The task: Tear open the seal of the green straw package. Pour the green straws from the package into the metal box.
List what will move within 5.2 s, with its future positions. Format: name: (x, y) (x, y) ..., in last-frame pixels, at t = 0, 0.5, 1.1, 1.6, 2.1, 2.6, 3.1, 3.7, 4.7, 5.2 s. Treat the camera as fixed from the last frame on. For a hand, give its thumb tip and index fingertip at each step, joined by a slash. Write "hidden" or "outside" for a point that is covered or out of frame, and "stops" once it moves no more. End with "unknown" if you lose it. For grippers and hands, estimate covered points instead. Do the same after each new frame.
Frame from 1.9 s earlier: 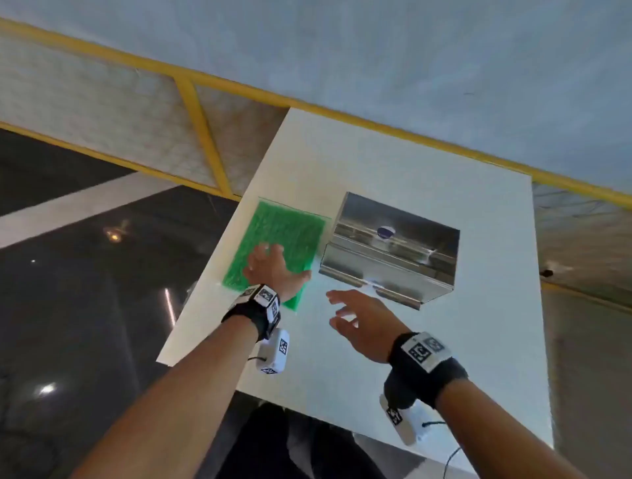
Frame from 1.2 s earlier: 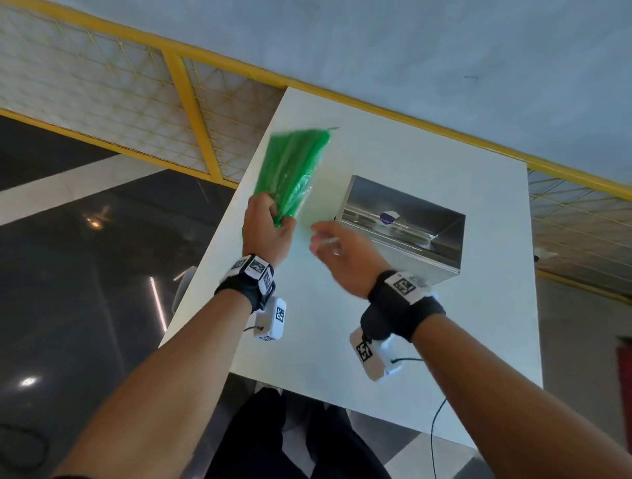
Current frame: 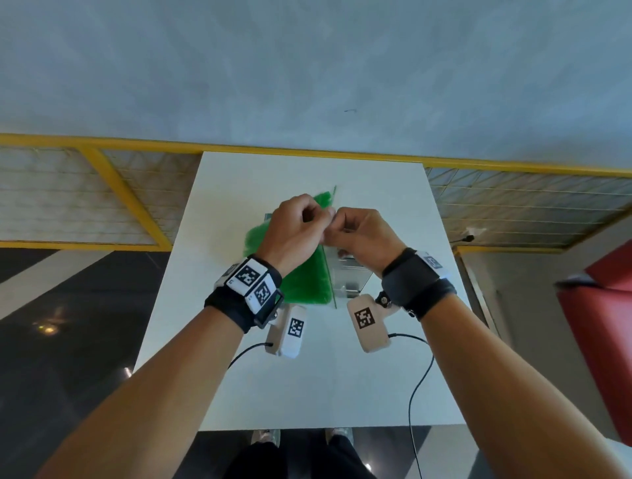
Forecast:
clear plastic zip bag: (301, 262) (320, 260) (328, 233) (322, 227) (312, 222) (357, 214) (351, 176) (334, 208) (322, 226) (331, 215)
bunch of green straws: (299, 265) (318, 262) (328, 235) (322, 232) (312, 227) (359, 212) (349, 173) (338, 185) (329, 192) (343, 182)
left hand: (331, 207)/(320, 224) (327, 201)/(323, 217) (296, 178)/(293, 196) (295, 160)/(292, 163) (273, 153)/(285, 153) (345, 230)/(337, 171) (346, 180)/(336, 145) (319, 179)/(327, 166) (298, 189)/(308, 167) (319, 175)/(324, 178)
right hand: (317, 237)/(331, 239) (332, 217)/(349, 231) (364, 197)/(370, 212) (371, 200)/(373, 194) (367, 187)/(359, 183) (378, 160)/(367, 151) (403, 144)/(365, 145) (362, 189)/(345, 180) (330, 205)/(319, 204) (343, 198)/(330, 197)

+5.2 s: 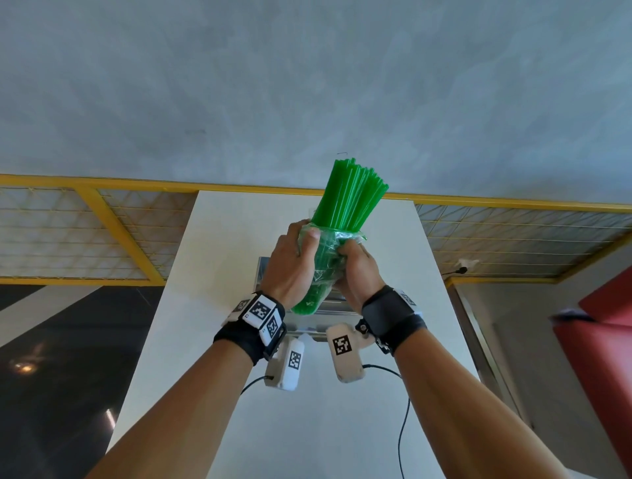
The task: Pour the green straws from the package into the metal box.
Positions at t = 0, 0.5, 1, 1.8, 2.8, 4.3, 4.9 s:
clear plastic zip bag: (325, 265) (287, 283) (281, 286) (295, 272) (289, 271) (280, 271) (275, 275)
bunch of green straws: (336, 232) (309, 267) (306, 286) (316, 277) (312, 279) (298, 282) (297, 285)
left hand: (312, 228)/(318, 228) (298, 254)/(279, 270) (296, 263)/(282, 267) (306, 257)/(302, 260) (280, 235)/(281, 263) (268, 247)/(280, 249) (284, 255)/(263, 258)
right hand: (336, 249)/(323, 246) (306, 288)/(294, 290) (289, 298)/(270, 293) (303, 283)/(287, 276) (293, 278)/(267, 283) (303, 298)/(303, 259) (306, 300)/(306, 265)

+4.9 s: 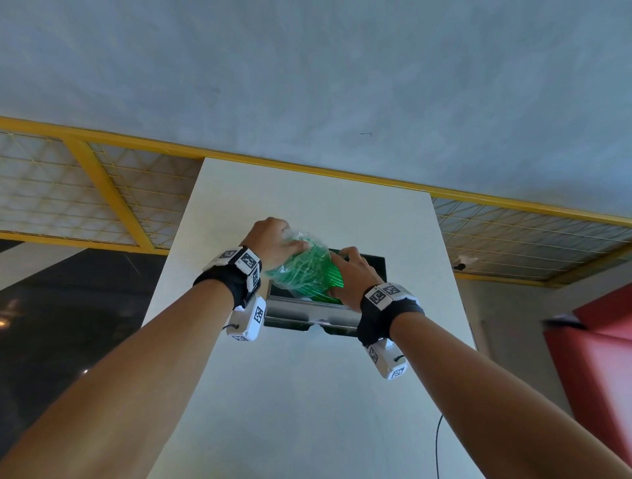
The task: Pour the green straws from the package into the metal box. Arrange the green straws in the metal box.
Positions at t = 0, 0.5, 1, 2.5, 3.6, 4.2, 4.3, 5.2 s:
clear plastic zip bag: (300, 264) (294, 262) (292, 252) (210, 259) (207, 281) stops
bunch of green straws: (319, 276) (311, 274) (303, 272) (292, 273) (299, 273) (304, 269) stops
left hand: (309, 242)/(285, 243) (288, 246)/(281, 246) (292, 250)/(274, 243) (190, 267)/(193, 260) (269, 245)/(253, 257) (268, 241)/(265, 259) (265, 237)/(261, 257) (280, 230)/(269, 235)
right hand: (326, 292)/(328, 254) (311, 291)/(321, 255) (290, 287)/(301, 249) (294, 282)/(296, 251) (295, 290)/(302, 247) (303, 290)/(312, 250) (308, 290)/(316, 250) (314, 291)/(310, 254)

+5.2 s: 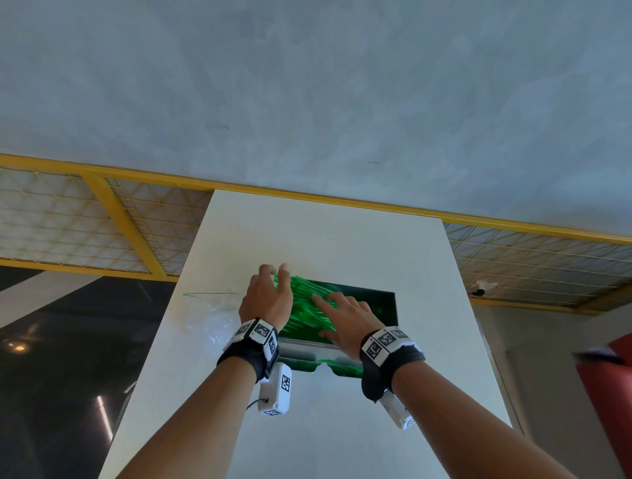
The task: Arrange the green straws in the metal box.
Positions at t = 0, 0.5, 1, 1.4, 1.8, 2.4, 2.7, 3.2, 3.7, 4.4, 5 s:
bunch of green straws: (312, 308) (316, 309) (315, 314) (311, 314) (314, 316) (314, 317) (313, 315) (318, 314) (321, 319) (315, 315) (306, 320)
left hand: (283, 267)/(274, 271) (272, 273)/(279, 283) (285, 278)/(289, 270) (277, 276)/(288, 267) (285, 278)/(285, 263) (270, 271)/(271, 282) (257, 270)/(263, 281) (277, 279)/(281, 283) (291, 279)/(289, 265) (279, 285)/(289, 272) (280, 287)/(287, 273)
right hand: (320, 330)/(315, 291) (334, 336)/(334, 286) (324, 332)/(323, 300) (319, 326)/(318, 299) (324, 329)/(320, 291) (339, 332)/(331, 307) (339, 327)/(334, 304) (327, 326)/(330, 294) (340, 315)/(329, 296) (327, 324)/(332, 301) (305, 315)/(305, 297)

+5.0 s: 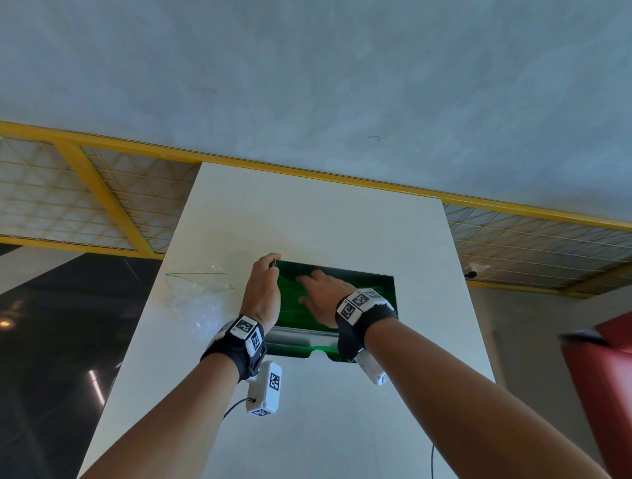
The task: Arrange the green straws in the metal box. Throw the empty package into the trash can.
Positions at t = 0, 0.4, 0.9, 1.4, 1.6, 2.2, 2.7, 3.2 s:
clear plastic zip bag: (196, 299) (196, 299) (196, 299) (196, 299) (196, 299) (196, 299) (197, 271) (197, 236)
bunch of green straws: (300, 302) (303, 301) (307, 300) (315, 303) (314, 303) (307, 303) stops
left hand: (274, 269)/(282, 254) (275, 268)/(281, 255) (276, 269)/(281, 254) (277, 270)/(281, 254) (276, 270)/(280, 255) (274, 270)/(277, 255) (226, 299)/(194, 263) (171, 224)/(170, 198)
right hand: (301, 298)/(300, 279) (308, 300)/(302, 286) (316, 322)/(314, 275) (358, 309)/(324, 282) (345, 305)/(331, 300) (336, 299)/(322, 300) (281, 306)/(269, 307) (189, 279)/(189, 225)

